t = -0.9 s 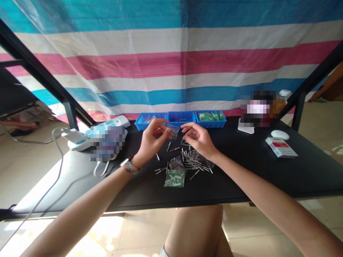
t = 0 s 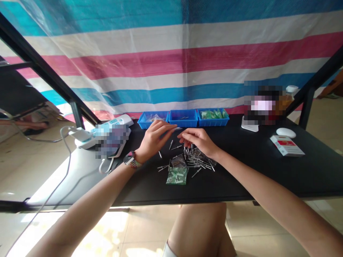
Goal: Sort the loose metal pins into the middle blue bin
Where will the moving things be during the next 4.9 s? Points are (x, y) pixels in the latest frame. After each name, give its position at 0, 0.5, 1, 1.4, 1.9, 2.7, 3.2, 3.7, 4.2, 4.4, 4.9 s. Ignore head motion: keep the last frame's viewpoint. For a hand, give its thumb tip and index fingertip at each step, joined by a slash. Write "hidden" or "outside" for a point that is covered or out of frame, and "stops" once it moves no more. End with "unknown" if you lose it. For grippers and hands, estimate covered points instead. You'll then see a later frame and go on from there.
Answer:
small clear plastic bag: (176, 128) (158, 119) hidden hidden hidden hidden hidden hidden hidden hidden hidden
small clear plastic bag: (178, 162) (177, 162) (181, 149) (179, 134) (176, 130) (163, 117) (157, 119) hidden hidden hidden hidden
small green plastic bag: (177, 176) (177, 176) (177, 176) (177, 176) (177, 176) (177, 176) (177, 170) (184, 139) (177, 127) (179, 133) (209, 107)
left hand: (172, 132)/(176, 127) (150, 114)/(147, 111) (168, 130)/(172, 120) (176, 137)/(179, 136) (178, 135)/(177, 140) (162, 120)/(162, 118) (156, 119)/(155, 114) (178, 145)/(186, 133) (177, 132)/(174, 118) (174, 129)/(177, 120) (173, 132)/(174, 125)
right hand: (180, 138)/(179, 141) (182, 161)/(174, 155) (183, 146)/(180, 141) (186, 134)/(183, 130) (184, 136)/(177, 131) (175, 169)/(177, 161) (178, 170)/(170, 164) (187, 133)/(186, 129) (182, 139)/(176, 127) (179, 140)/(175, 135) (208, 111)/(205, 109)

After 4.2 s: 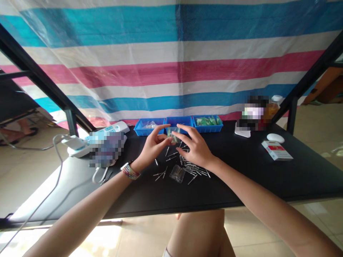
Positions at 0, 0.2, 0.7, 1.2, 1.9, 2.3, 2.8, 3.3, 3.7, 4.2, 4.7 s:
small green plastic bag: (173, 135) (175, 141) (204, 115) (202, 123) (205, 121) stops
small clear plastic bag: (208, 167) (208, 167) (208, 167) (208, 167) (213, 161) (182, 137) (175, 143) (176, 143) (156, 125) (154, 126) hidden
small clear plastic bag: (177, 173) (177, 173) (177, 173) (177, 173) (177, 173) (177, 173) (177, 173) (177, 173) (177, 173) (172, 164) (180, 147)
left hand: (173, 139)/(171, 126) (170, 137)/(173, 127) (170, 139)/(170, 132) (178, 157)/(182, 156) (179, 159)/(183, 160) (177, 151)/(181, 141) (175, 141)/(173, 148) (172, 145)/(179, 139) (160, 129)/(161, 131) (157, 129)/(155, 118) (178, 150)/(181, 148)
right hand: (178, 146)/(172, 135) (176, 147)/(172, 142) (203, 119)/(200, 117) (201, 125)/(201, 119) (216, 163)/(213, 158) (185, 150)/(183, 138) (182, 146)/(174, 141) (178, 144)/(178, 147) (177, 178)/(171, 171) (174, 161)/(171, 162) (180, 141)/(177, 141)

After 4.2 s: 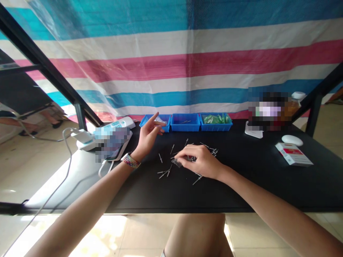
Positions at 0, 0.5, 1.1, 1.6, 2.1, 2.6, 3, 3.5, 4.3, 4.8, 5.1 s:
small clear plastic bag: (177, 162) (186, 146) (183, 144) (186, 141) (159, 120) (160, 122) hidden hidden hidden hidden hidden
small clear plastic bag: hidden hidden hidden hidden (203, 156) (202, 155) (191, 145) (182, 137) (175, 128) (161, 123) hidden
left hand: (163, 126)/(160, 114) (184, 149)/(187, 146) (181, 140)/(183, 135) (178, 141)/(184, 138) (159, 121)/(159, 123) (159, 124)/(162, 120) (183, 149)/(190, 140) (183, 139)/(181, 131) (172, 130)/(174, 129) (161, 125)/(161, 117) (165, 130)/(164, 119)
right hand: (179, 160)/(177, 161) (186, 140)/(183, 138) (187, 144)/(182, 144) (188, 141)/(187, 146) (201, 156)/(200, 153) (201, 150)/(202, 149) (194, 140)/(197, 138) (192, 143)/(183, 133) (193, 135)/(190, 139) (202, 176)/(207, 146) (192, 168)/(194, 143)

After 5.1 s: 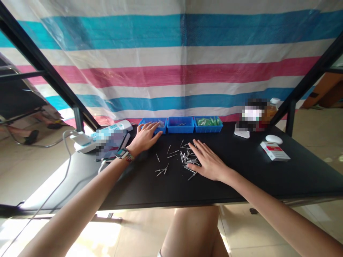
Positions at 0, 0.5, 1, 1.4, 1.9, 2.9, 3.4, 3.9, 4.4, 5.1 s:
pile of metal pins: (189, 158) (184, 158) (180, 155) stops
thin metal pin: hidden hidden hidden hidden hidden hidden hidden (191, 145) (185, 141) (184, 142)
left hand: (162, 132)/(161, 122) (171, 178)/(173, 147) (181, 167)/(175, 141) (175, 171)/(176, 141) (186, 160)/(183, 143) (177, 138)/(181, 142) (177, 139)/(180, 142) (178, 139)/(180, 142) (180, 144)/(180, 141) (179, 142)/(177, 147)
right hand: (187, 166)/(188, 143) (179, 163)/(177, 144) (178, 151)/(173, 136) (185, 183)/(186, 146) (179, 167)/(175, 140) (196, 147)/(191, 147) (194, 145)/(191, 146) (197, 144)/(196, 145) (187, 143)/(189, 141) (186, 144)/(189, 144)

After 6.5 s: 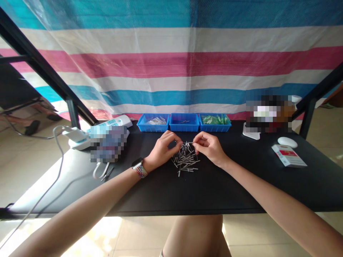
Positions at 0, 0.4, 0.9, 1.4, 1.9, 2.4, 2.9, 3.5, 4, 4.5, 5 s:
thin metal pin: (190, 143) (191, 119) (186, 122) hidden hidden hidden hidden hidden hidden hidden hidden
thin metal pin: (183, 144) (179, 143) (180, 139) (184, 139) (183, 136) (183, 138) (187, 123) hidden hidden hidden hidden
left hand: (181, 142)/(180, 146) (175, 139)/(177, 140) (175, 139)/(176, 141) (178, 138)/(179, 139) (177, 137)/(176, 140) (177, 137)/(176, 142) (176, 137)/(177, 142) (179, 146)/(184, 146) stops
right hand: (191, 144)/(196, 144) (194, 122)/(197, 124) (189, 138)/(188, 140) (187, 140)/(189, 141) (187, 137)/(189, 140) (187, 139)/(191, 139) (194, 133)/(191, 134) (192, 144)/(188, 145) (196, 147)/(193, 147) (196, 146)/(194, 147) (195, 144)/(195, 145)

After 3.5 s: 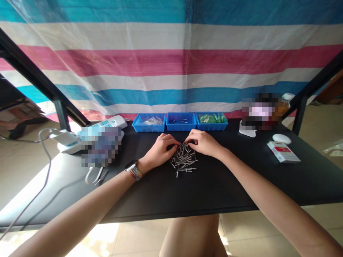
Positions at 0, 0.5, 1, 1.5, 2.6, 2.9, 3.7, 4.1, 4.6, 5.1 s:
thin metal pin: hidden hidden (189, 146) (187, 144) (182, 140) (182, 143) (180, 139) (188, 122) hidden hidden
left hand: (177, 146)/(182, 146) (177, 146)/(182, 147) (177, 146)/(181, 147) (178, 146)/(180, 144) (183, 143)/(181, 139) (183, 144)/(176, 144) (176, 138)/(173, 143) (168, 149)/(167, 149) (168, 145)/(170, 144) (171, 139)/(169, 140)
right hand: (190, 144)/(185, 144) (194, 147)/(191, 147) (194, 145)/(192, 147) (193, 144)/(193, 144) (185, 142)/(183, 140) (183, 144)/(184, 143) (183, 142)/(186, 140) (194, 123)/(192, 120) (193, 133)/(189, 133) (189, 137)/(184, 138)

